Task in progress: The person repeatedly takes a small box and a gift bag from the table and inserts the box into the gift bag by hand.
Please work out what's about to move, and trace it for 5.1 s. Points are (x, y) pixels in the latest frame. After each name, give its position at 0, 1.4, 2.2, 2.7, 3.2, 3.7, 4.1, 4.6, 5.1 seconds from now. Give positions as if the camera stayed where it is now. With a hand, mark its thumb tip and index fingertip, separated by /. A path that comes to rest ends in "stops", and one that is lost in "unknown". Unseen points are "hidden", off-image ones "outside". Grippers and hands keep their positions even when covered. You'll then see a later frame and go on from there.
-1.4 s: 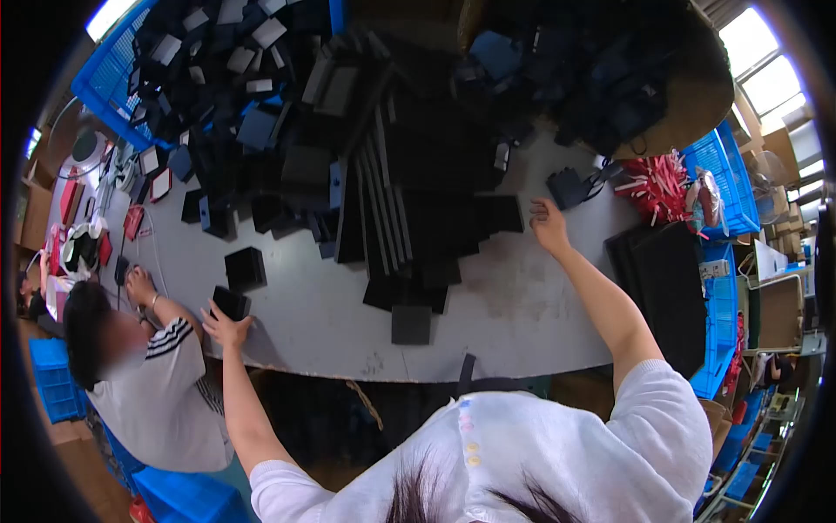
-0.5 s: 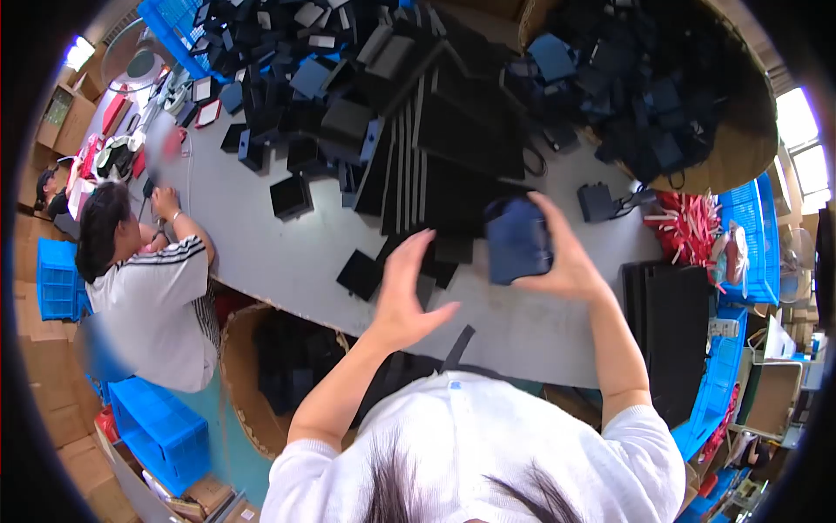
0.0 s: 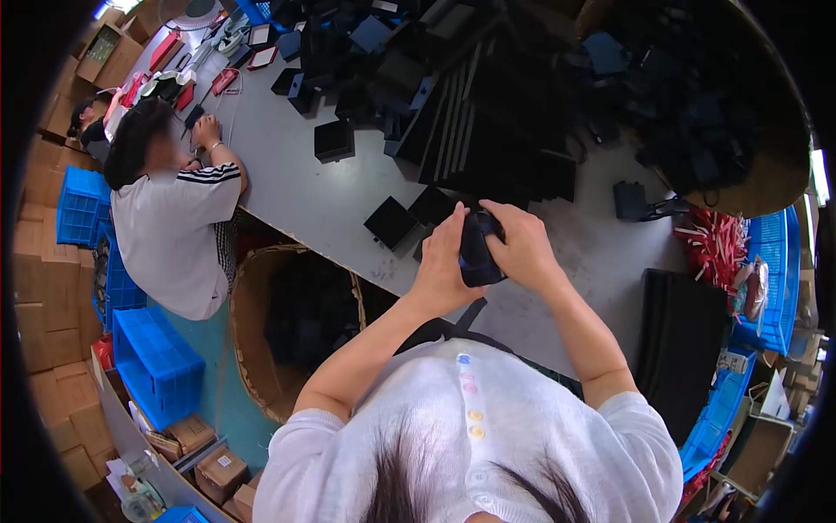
small black box: (389, 222) (450, 249) hidden hidden hidden hidden hidden hidden hidden
navy gift bag: (630, 200) (630, 200) (627, 194) (569, 252) (503, 255) (486, 227) (492, 229) (478, 236) (440, 272)
small black box: (333, 140) (333, 140) (333, 140) (333, 140) (333, 140) (333, 140) (332, 138) (428, 239) hidden
left hand: (485, 283)/(460, 204) (447, 280)/(451, 217) (352, 298)/(345, 277) (484, 303)/(482, 260) (505, 287)/(504, 217) (446, 236)/(417, 173) (349, 146)/(308, 145) (423, 273)/(422, 211) (436, 256)/(433, 231)
right hand: (498, 228)/(490, 201) (511, 220)/(505, 221) (615, 209)/(646, 195) (568, 281)/(583, 239) (517, 236)/(515, 215) (502, 197)/(488, 197) (515, 200)/(509, 202) (495, 207)/(494, 204) (449, 282)/(454, 247)

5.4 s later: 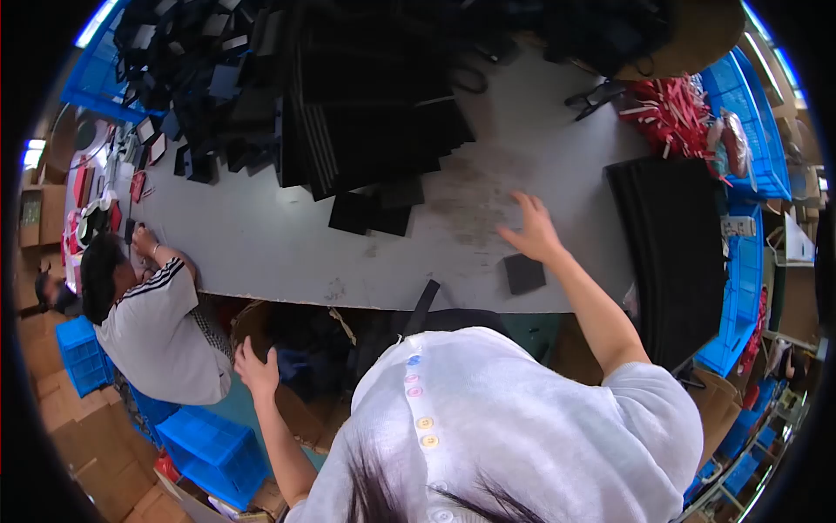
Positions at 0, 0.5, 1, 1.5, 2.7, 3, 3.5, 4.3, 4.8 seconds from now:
navy gift bag: (601, 94) (601, 94) (600, 92) (473, 188) (323, 186) (336, 194) (393, 220) (284, 343) hidden
small black box: hidden hidden hidden hidden (228, 148) (251, 159) (314, 243) hidden hidden
large cardboard carton of gift bags: (614, 26) (614, 26) (614, 26) (614, 26) (614, 26) (614, 26) (614, 26) (614, 26) outside
black foam square: (524, 272) (435, 217) (456, 210) stops
left hand: (273, 348)/(252, 337) (360, 277)/(350, 256) (391, 270)/(385, 252) (463, 201)/(460, 154) (246, 158)/(211, 143) (263, 174)/(237, 158) (326, 282)/(299, 212) (284, 345)/(272, 327) outside
right hand: (508, 231)/(518, 192) (468, 217)/(474, 177) (602, 100)/(596, 77) (483, 163)/(461, 113) (313, 146)/(313, 162) (331, 152)/(334, 170) (389, 179)/(389, 185) (584, 127)/(587, 118) (667, 65)/(674, 82)

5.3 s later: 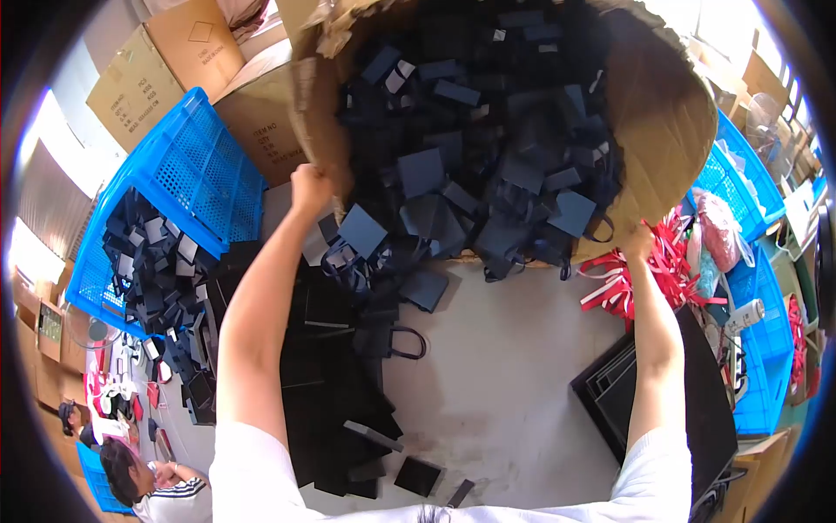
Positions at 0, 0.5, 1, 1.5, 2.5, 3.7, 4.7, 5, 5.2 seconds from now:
large cardboard carton of gift bags: (496, 131) (502, 189) (484, 201) stops
navy gift bag: hidden hidden hidden (459, 415) (265, 520) (288, 503) (315, 518) (307, 518) (307, 522)
small navy box with white interior: hidden hidden hidden hidden (194, 481) (246, 437) (260, 486) stops
left hand: (336, 166)/(329, 175) (309, 197)/(304, 193) (262, 418)/(258, 395) outside/(389, 513) outside/(261, 496) (258, 449)/(244, 425) (272, 454)/(259, 433) (227, 471)/(226, 463) (245, 496)/(232, 479)
right hand: (627, 221)/(634, 231) (611, 314)/(613, 315) (539, 335)/(568, 309) (471, 415)/(477, 411) (226, 499)/(222, 489) (274, 482)/(283, 483) (303, 499)/(307, 495) (290, 497)/(299, 494) (291, 501)/(298, 497)

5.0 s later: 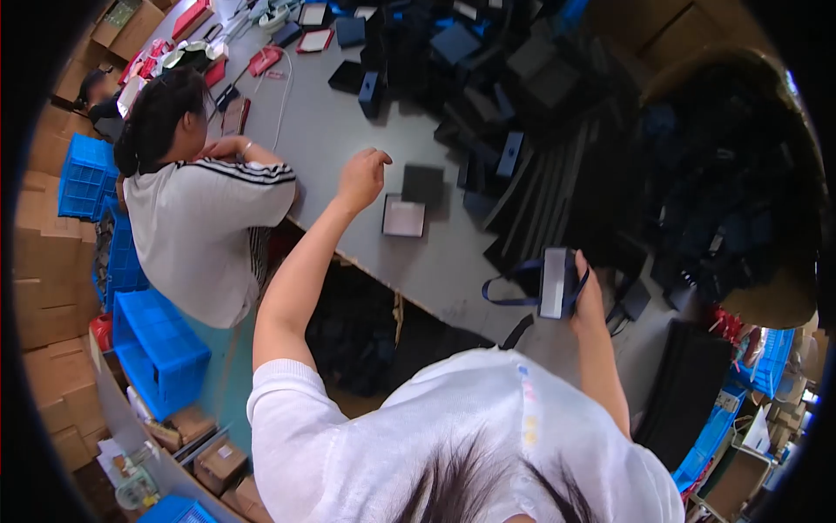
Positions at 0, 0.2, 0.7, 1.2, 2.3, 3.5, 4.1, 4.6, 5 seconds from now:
navy gift bag: (556, 282) (549, 287) (561, 324) (580, 354) (563, 349) (514, 308) (479, 308) hidden hidden
small navy box with white interior: (404, 216) (404, 216) (404, 216) (404, 216) (413, 219) (410, 247) (452, 307) hidden hidden
black foam insert: (422, 184) (422, 184) (505, 261) hidden (414, 217) (411, 247) (451, 306) hidden hidden
navy gift bag: (634, 299) (634, 299) (634, 299) (634, 299) (634, 299) (634, 299) (634, 299) (627, 293) (558, 328)
left hand: (384, 172)/(395, 163) (392, 215)/(401, 185) (511, 304)/(524, 271) (528, 314)/(545, 306) (418, 242)/(436, 210) (405, 271)/(409, 225) (471, 334)/(469, 275) (390, 324)/(385, 300) (529, 361)/(548, 305)
right hand: (584, 249)/(565, 251) (576, 254)/(556, 254) (592, 299)/(574, 297) (595, 347)/(585, 340) (586, 332)/(569, 327) (537, 283)/(530, 285) (504, 292)/(498, 283) (631, 311)/(647, 277) (569, 333)/(561, 305)

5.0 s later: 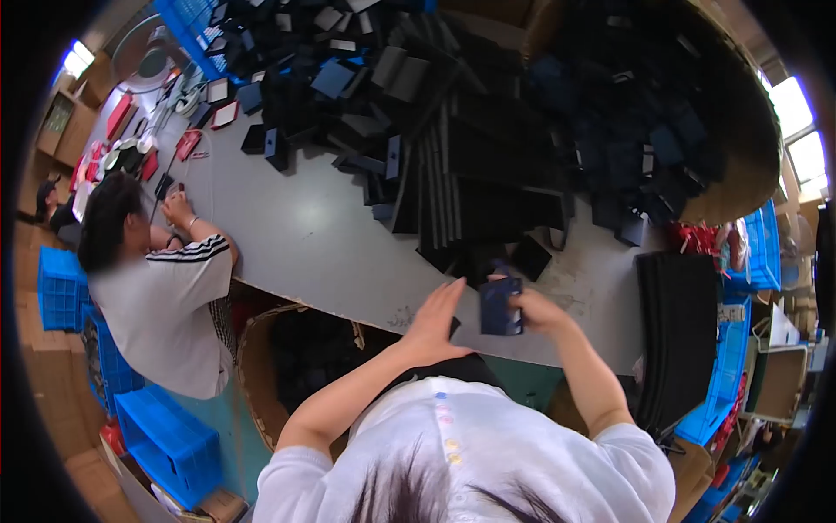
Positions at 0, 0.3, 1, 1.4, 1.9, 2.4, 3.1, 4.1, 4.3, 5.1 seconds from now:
navy gift bag: (500, 305) (427, 297) (438, 250) (428, 251) (419, 263) (443, 284) hidden hidden hidden hidden
small navy box with black insert: (276, 148) (276, 148) (273, 143) (295, 231) (331, 234) (404, 291) hidden hidden hidden hidden
navy gift bag: hidden hidden hidden hidden hidden hidden (555, 197) (477, 282) (505, 260) (517, 255)
left hand: (471, 343)/(467, 282) (442, 312)/(424, 258) (286, 155)/(264, 142) (288, 258)/(291, 238) (341, 263)/(316, 211) (408, 320)/(407, 260) (418, 314)/(410, 291) (494, 313)/(466, 242) (431, 263)/(407, 210) (384, 285)/(379, 244)
right hand: (508, 304)/(493, 281) (441, 263)/(428, 248) (454, 212)/(429, 220) (443, 211)/(423, 214) (445, 231)/(435, 233) (460, 255)/(456, 255) (567, 215)/(555, 180) (509, 216)/(489, 218) (523, 236)/(479, 232) (531, 234)/(508, 237)

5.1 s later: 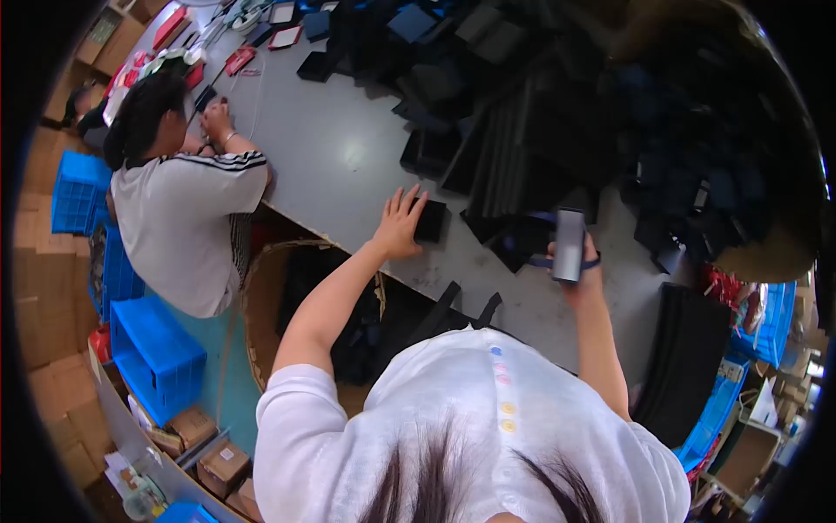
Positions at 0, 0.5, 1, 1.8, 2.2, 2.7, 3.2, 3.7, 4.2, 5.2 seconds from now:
navy gift bag: (567, 245) (543, 246) (526, 261) hidden hidden hidden hidden hidden hidden hidden
small black box: (428, 220) (506, 235) hidden hidden hidden hidden hidden hidden hidden hidden
navy gift bag: hidden hidden hidden (625, 199) (589, 236) (513, 235) (576, 226) (548, 232) (538, 262) hidden
small black box: hidden hidden hidden hidden (429, 151) (429, 151) (448, 145) (457, 201) (496, 262) hidden
left hand: (420, 239)/(427, 197) (497, 270)/(514, 202) (544, 263)/(540, 208) (420, 267)/(417, 239) (590, 293)/(580, 206) (532, 260)/(496, 189) (445, 163)/(444, 115) (457, 238)/(458, 162) (491, 295)/(511, 228) (526, 301)/(529, 210)
right hand: (587, 229)/(562, 224) (568, 224)/(556, 223) (534, 251)/(536, 242) (627, 222)/(639, 182) (581, 273)/(607, 207) (592, 176)/(578, 162) (592, 207)/(563, 200) (572, 201)/(560, 203) (556, 226)/(545, 231) (610, 270)/(635, 188)

